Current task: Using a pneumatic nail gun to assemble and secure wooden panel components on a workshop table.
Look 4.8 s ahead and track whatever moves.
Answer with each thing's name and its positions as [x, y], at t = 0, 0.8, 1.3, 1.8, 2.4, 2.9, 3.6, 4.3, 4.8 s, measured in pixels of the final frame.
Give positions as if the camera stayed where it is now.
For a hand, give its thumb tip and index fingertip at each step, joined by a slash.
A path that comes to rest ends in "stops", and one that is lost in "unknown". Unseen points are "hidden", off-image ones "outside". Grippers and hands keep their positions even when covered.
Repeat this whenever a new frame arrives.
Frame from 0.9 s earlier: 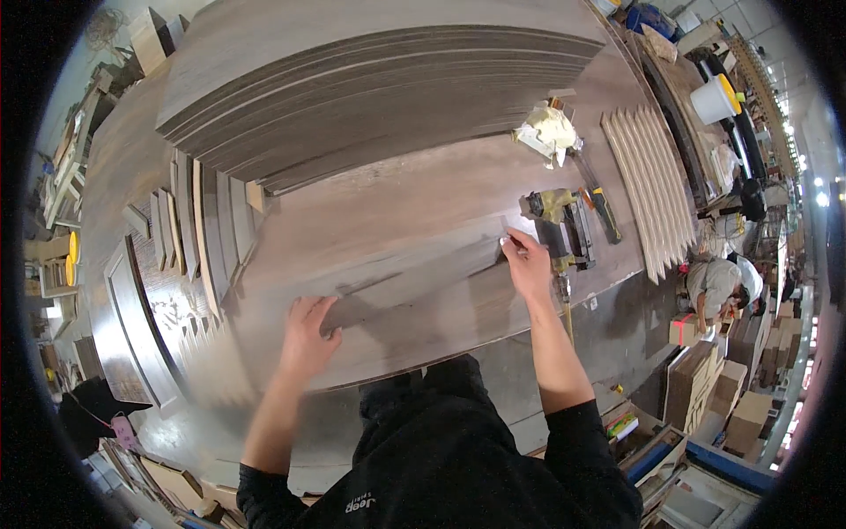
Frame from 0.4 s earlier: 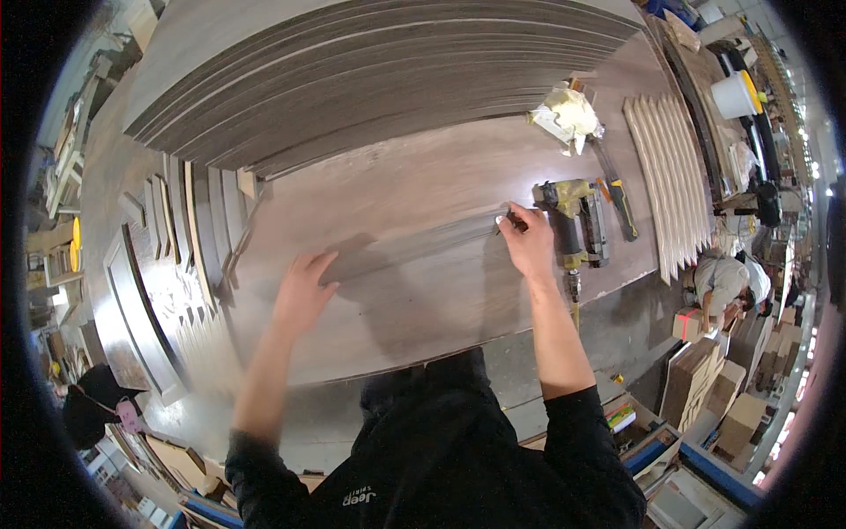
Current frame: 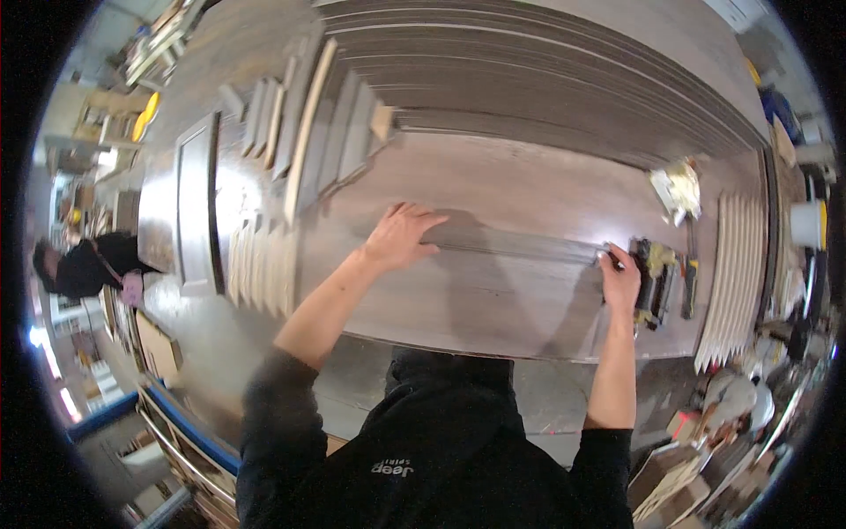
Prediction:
long gray mitered wood strip: [509, 243] [491, 231] [482, 228] stops
short mitered wood strip: [288, 270] [288, 270] [288, 270] [311, 322] [587, 371] [604, 293] [603, 278] [606, 278] [602, 311]
left hand: [432, 246]/[442, 216] [362, 215]/[360, 204] [302, 309]/[311, 309] [332, 363]/[342, 359] [517, 472]/[541, 482] [557, 260]/[567, 232] [557, 265]/[568, 238] [557, 262]/[572, 232] [451, 293]/[455, 273]
right hand: [603, 253]/[612, 244] [626, 247]/[627, 242] [609, 260]/[619, 248] [387, 313]/[376, 305] [545, 339]/[599, 322] [579, 313]/[604, 300] [578, 277]/[601, 267] [580, 273]/[604, 262] [697, 375]/[699, 382]

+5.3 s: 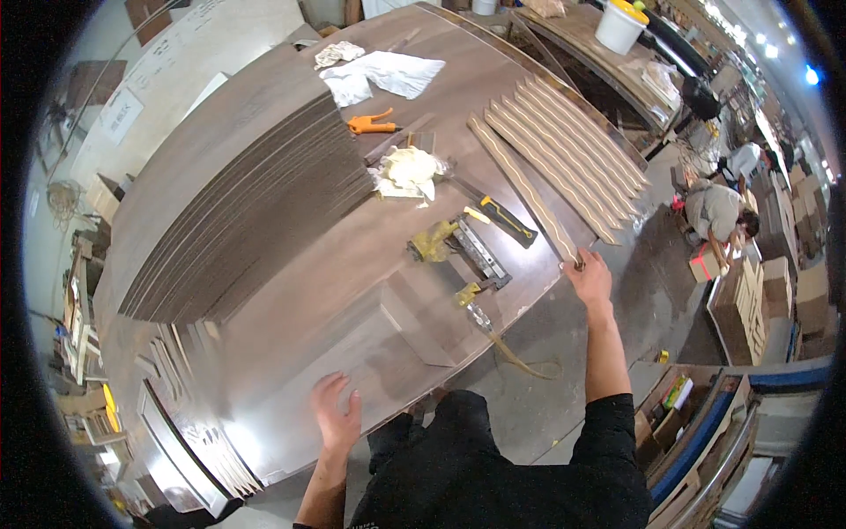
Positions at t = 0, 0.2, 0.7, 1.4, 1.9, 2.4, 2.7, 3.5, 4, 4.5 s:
long gray mitered wood strip: [525, 189] [523, 202] [293, 367] [334, 455] [343, 439] [320, 445] [313, 455] [260, 520] stops
short mitered wood strip: [237, 462] [237, 462] [237, 462] [237, 462] [237, 462] [237, 462] [237, 462] [237, 462] [271, 494] [285, 460]
left hand: [356, 394]/[347, 379] [370, 397]/[362, 383] [247, 393]/[242, 425] [329, 460]/[306, 435] [342, 451]/[325, 431] [333, 453]/[317, 434] [327, 455]/[322, 442] [275, 476]/[277, 482] [298, 501]/[314, 506] [303, 467]/[281, 453]
right hand: [566, 264]/[581, 247] [571, 269]/[567, 272] [502, 473]/[485, 438] [450, 379]/[450, 382] [449, 362]/[460, 369] [465, 361]/[472, 352] [477, 356]/[464, 338] [379, 397]/[366, 383] [287, 466]/[283, 452] [298, 431]/[300, 435]

